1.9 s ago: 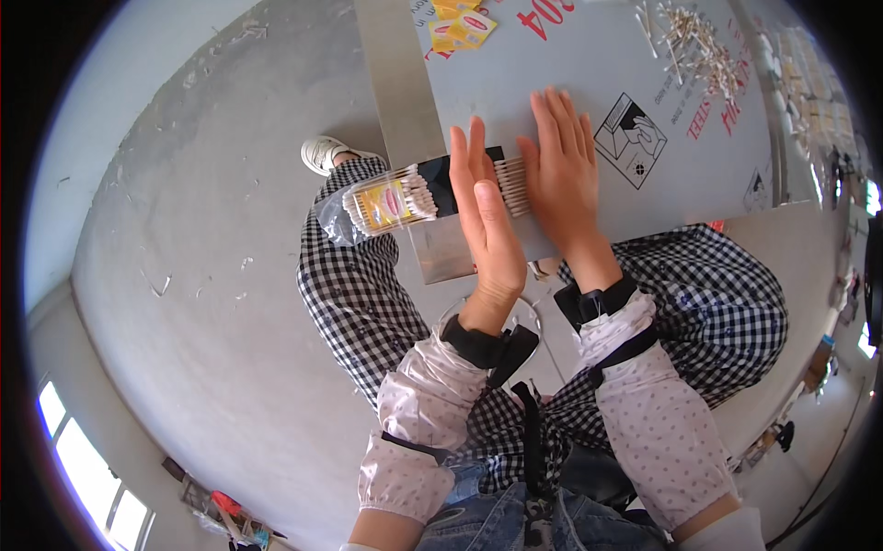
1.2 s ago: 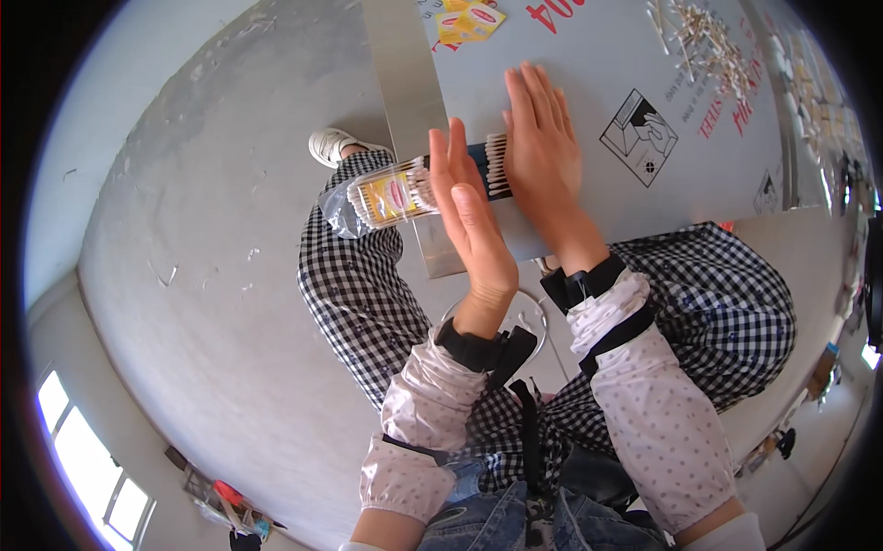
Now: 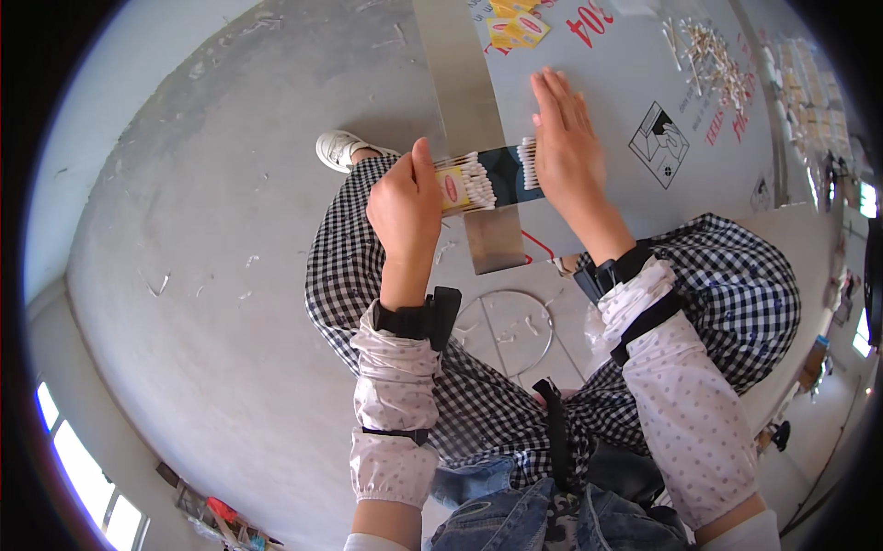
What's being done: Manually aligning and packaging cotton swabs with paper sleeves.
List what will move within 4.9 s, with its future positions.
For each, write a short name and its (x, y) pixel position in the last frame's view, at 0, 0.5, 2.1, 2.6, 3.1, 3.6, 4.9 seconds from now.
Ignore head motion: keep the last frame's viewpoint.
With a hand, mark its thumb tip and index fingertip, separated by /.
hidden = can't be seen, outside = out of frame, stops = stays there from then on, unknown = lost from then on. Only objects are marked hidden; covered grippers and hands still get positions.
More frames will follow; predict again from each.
clear bag of cotton swabs with yellow label: (444, 189) (464, 186) (395, 216) (620, 482) (625, 475) (608, 463) (608, 465)
aligned row of cotton swabs: (528, 164) (494, 180) hidden hidden hidden hidden hidden
left hand: (423, 139)/(423, 174) (443, 141)/(440, 174) (396, 202)/(387, 195) (655, 502)/(679, 434) (623, 480)/(630, 463) (600, 473)/(607, 458) (596, 468)/(596, 463)
right hand: (539, 115)/(539, 77) (511, 131)/(496, 88) (455, 154)/(414, 140) (638, 488)/(640, 456) (640, 476)/(640, 467) (622, 469)/(627, 466) (630, 466)/(632, 468)

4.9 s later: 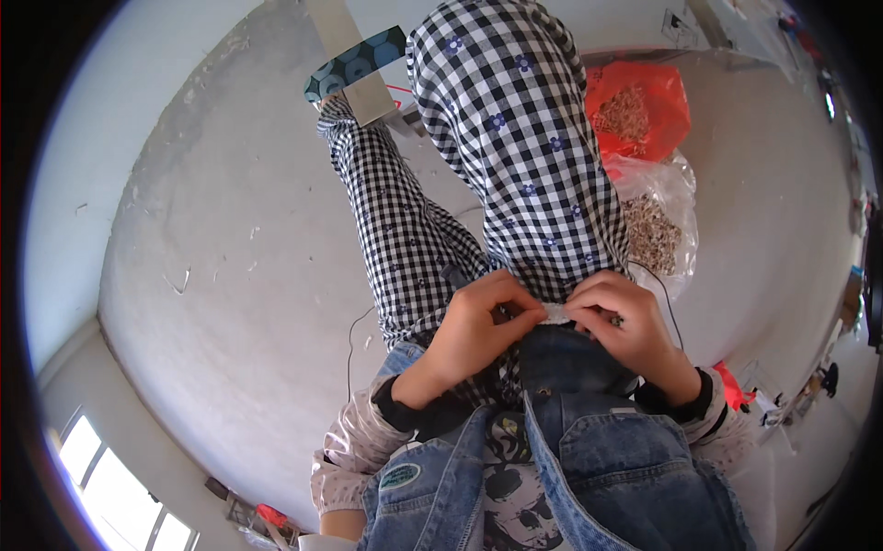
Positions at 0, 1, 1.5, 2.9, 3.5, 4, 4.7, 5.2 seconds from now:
clear bag of cotton swabs with yellow label: (553, 314) (557, 315) (555, 309) (594, 266) (539, 308) (552, 207) (440, 58) (432, 57)
left hand: (533, 314)/(531, 307) (539, 316)/(534, 308) (539, 327)/(542, 310) (563, 371)/(476, 182) (587, 316)/(551, 215) (536, 238)/(508, 177) (434, 57)/(430, 50) (419, 61)/(413, 57)
right hand: (578, 308)/(579, 306) (574, 316)/(575, 305) (567, 308)/(571, 302) (627, 230)/(611, 222) (563, 264)/(553, 250) (612, 189)/(615, 177) (451, 49)/(452, 43) (453, 47)/(453, 42)

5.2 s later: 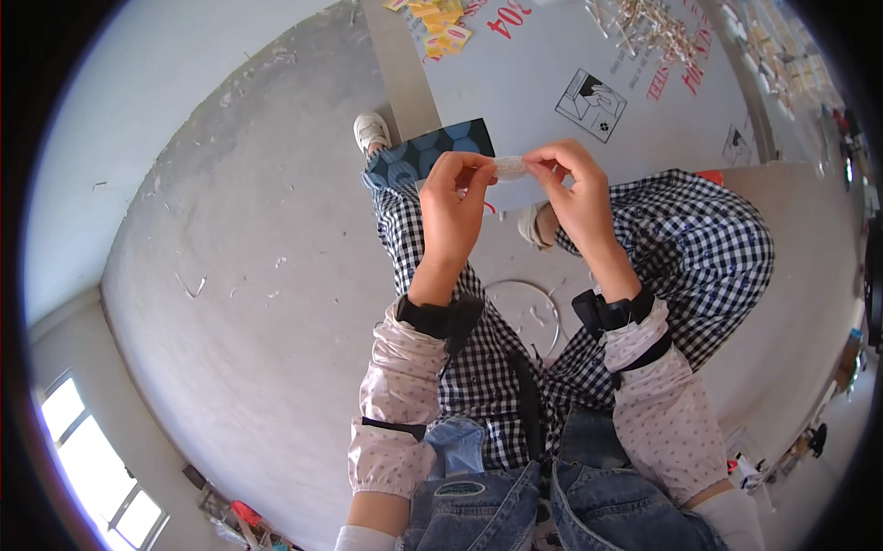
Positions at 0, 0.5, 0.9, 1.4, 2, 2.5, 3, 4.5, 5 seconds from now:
clear bag of cotton swabs with yellow label: (509, 169) (520, 175) (514, 176) (518, 191) (608, 369) (650, 474) (708, 375) hidden hidden
left hand: (494, 170)/(489, 164) (507, 169)/(508, 160) (503, 174)/(500, 168) (515, 185)/(513, 174) (645, 406)/(641, 331) (677, 490)/(711, 466) (617, 466)/(630, 436) (491, 75)/(492, 64) (521, 47)/(519, 46)
right hand: (532, 163)/(534, 160) (534, 166)/(539, 162) (527, 170)/(531, 166) (538, 180)/(541, 176) (613, 341)/(598, 311) (650, 416)/(644, 397) (724, 381)/(727, 367) (588, 25)/(580, 12) (563, 9)/(564, 8)

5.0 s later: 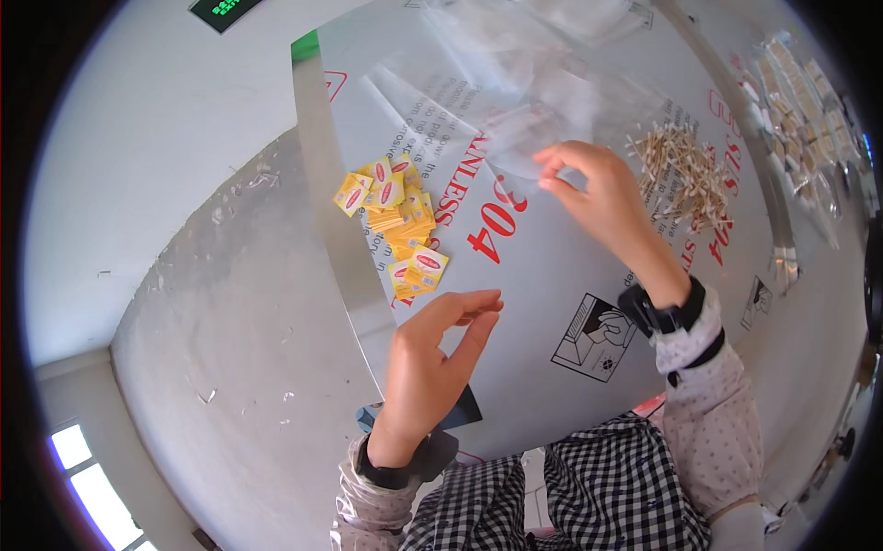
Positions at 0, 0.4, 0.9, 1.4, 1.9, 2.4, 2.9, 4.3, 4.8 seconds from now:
empty clear plastic bag: (521, 149) (525, 373) (533, 366) (516, 318) (496, 335) (487, 333) (492, 392) hidden hidden
left hand: (488, 313)/(489, 291) (496, 354)/(497, 325) (493, 360)/(497, 349) (505, 350)/(507, 351) (515, 356)/(512, 360) (516, 388)/(502, 377) (509, 407)/(495, 370) (405, 433)/(381, 376) (385, 442)/(370, 373)
right hand: (554, 185)/(556, 184) (564, 369)/(570, 377) (575, 358)/(583, 366) (524, 362)/(523, 338) (525, 360)/(526, 350) (533, 353)/(518, 341) (506, 411)/(514, 393) (538, 385)/(542, 366) (671, 186)/(642, 154)

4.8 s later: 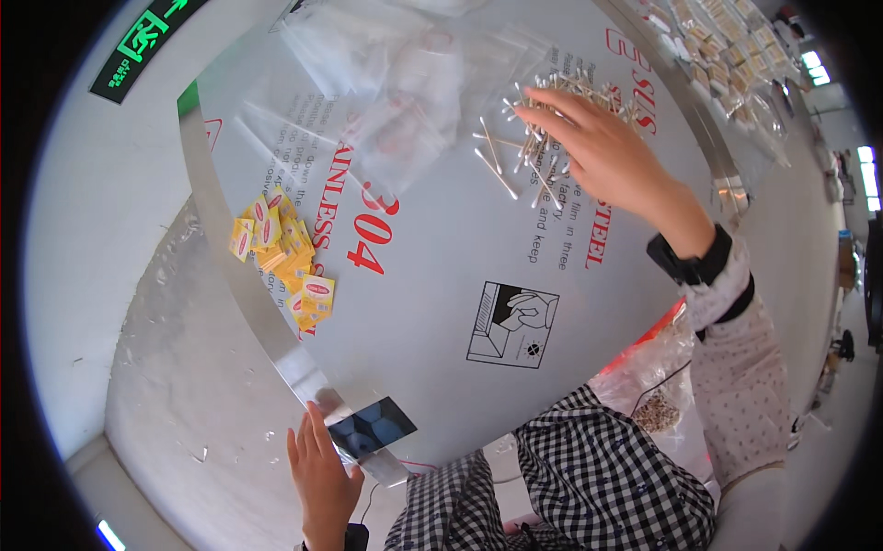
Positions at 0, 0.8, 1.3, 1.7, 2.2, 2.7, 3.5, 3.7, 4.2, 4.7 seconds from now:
handful of loose cotton swabs: (545, 138) (464, 280) (446, 317) (446, 317) (451, 304) (443, 314) (452, 320) stops
left hand: (349, 466)/(310, 405) (407, 339)/(393, 296) (414, 356)/(396, 324) (401, 360)/(384, 329) (443, 355)/(399, 300) (489, 381)/(434, 320) (482, 388)/(426, 331) (481, 398)/(437, 342) (495, 407)/(468, 354) (494, 405)/(459, 351)
right hand: (576, 141)/(532, 114) (483, 282)/(473, 271) (485, 281)/(465, 251) (435, 248)/(426, 248) (538, 344)/(530, 341) (468, 300)/(460, 294) (537, 305)/(527, 302) (515, 341)/(506, 338) (508, 288)/(506, 283) (529, 267)/(525, 259)

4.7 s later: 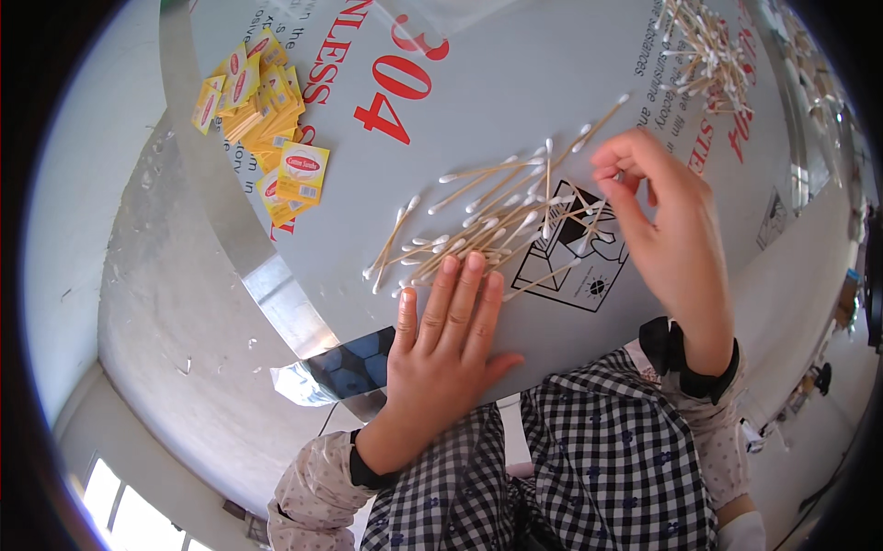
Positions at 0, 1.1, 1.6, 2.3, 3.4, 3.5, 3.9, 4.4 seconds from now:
handful of loose cotton swabs: (480, 231) hidden (495, 207) (501, 212) stops
single wooden cotton swab: hidden (617, 193) (637, 217) (651, 220) (561, 310) (562, 310) (626, 309) hidden
single wooden cotton swab: hidden hidden hidden (462, 283) (472, 298) (493, 312) (640, 299) hidden
right hand: (609, 180)/(613, 166) (658, 229)/(659, 230) (633, 229)/(618, 236) (648, 229)/(639, 221) (516, 328)/(519, 358) (516, 331)/(510, 346) (599, 295)/(617, 332) (712, 311)/(708, 330)

